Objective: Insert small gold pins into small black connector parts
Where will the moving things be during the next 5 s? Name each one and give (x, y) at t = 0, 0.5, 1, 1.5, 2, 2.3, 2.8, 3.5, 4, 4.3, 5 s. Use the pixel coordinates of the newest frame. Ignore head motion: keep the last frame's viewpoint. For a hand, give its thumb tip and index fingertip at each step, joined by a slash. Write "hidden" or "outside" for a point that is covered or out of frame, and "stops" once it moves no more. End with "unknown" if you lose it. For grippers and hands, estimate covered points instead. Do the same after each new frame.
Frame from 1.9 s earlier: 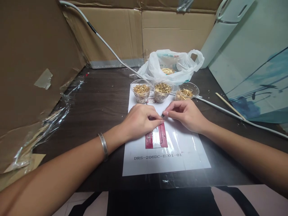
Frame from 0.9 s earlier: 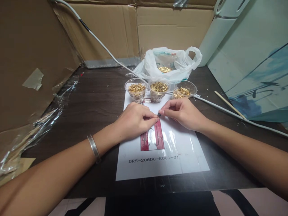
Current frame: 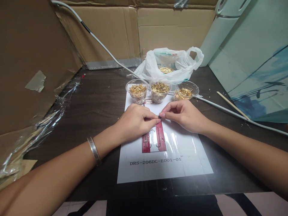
left hand: (158, 120)/(158, 125) (159, 120)/(157, 121) stops

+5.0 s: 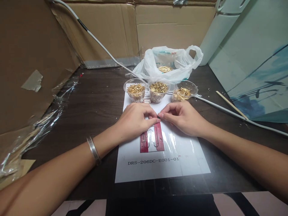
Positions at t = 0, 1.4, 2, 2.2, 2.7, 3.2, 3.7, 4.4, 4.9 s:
left hand: (158, 119)/(156, 121) (157, 112)/(158, 114) (157, 116)/(159, 118) (158, 118)/(159, 121) stops
right hand: (157, 117)/(161, 120) (156, 110)/(160, 115) (156, 115)/(159, 118) (158, 114)/(160, 118) (158, 117)/(160, 120) (158, 114)/(160, 119) (156, 116)/(160, 120) (158, 118)/(161, 121) (155, 118)/(160, 120)

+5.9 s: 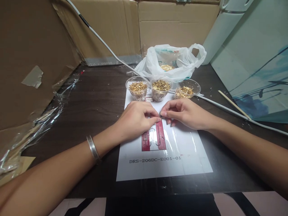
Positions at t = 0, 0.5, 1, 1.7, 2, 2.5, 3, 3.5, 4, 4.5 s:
right hand: (158, 116)/(162, 118) (159, 117)/(162, 119) (160, 117)/(162, 121) (160, 117)/(162, 121) (160, 117)/(163, 122) (161, 118)/(163, 124) (162, 119)/(163, 124) (162, 119)/(164, 124) (161, 119)/(165, 124) (165, 120)/(161, 125)

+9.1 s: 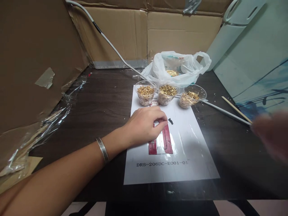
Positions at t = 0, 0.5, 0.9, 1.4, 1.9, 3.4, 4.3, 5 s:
small gold pin: hidden hidden hidden (172, 117) (167, 119) stops

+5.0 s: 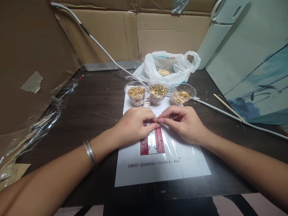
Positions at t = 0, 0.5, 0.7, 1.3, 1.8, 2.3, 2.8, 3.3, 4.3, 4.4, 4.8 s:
left hand: (158, 124)/(156, 127) (158, 124)/(156, 128) (158, 124)/(157, 128) (158, 122)/(158, 126) (159, 123)/(160, 127) (159, 122)/(160, 126) (159, 123)/(159, 125) (159, 123)/(159, 125) (159, 123)/(161, 127) stops
right hand: (158, 121)/(158, 122) (160, 121)/(158, 123) (162, 120)/(159, 124) (161, 121)/(158, 124) (162, 122)/(158, 120) (161, 122)/(161, 123) (161, 121)/(162, 122) (161, 121)/(162, 123) (163, 121)/(163, 125) stops

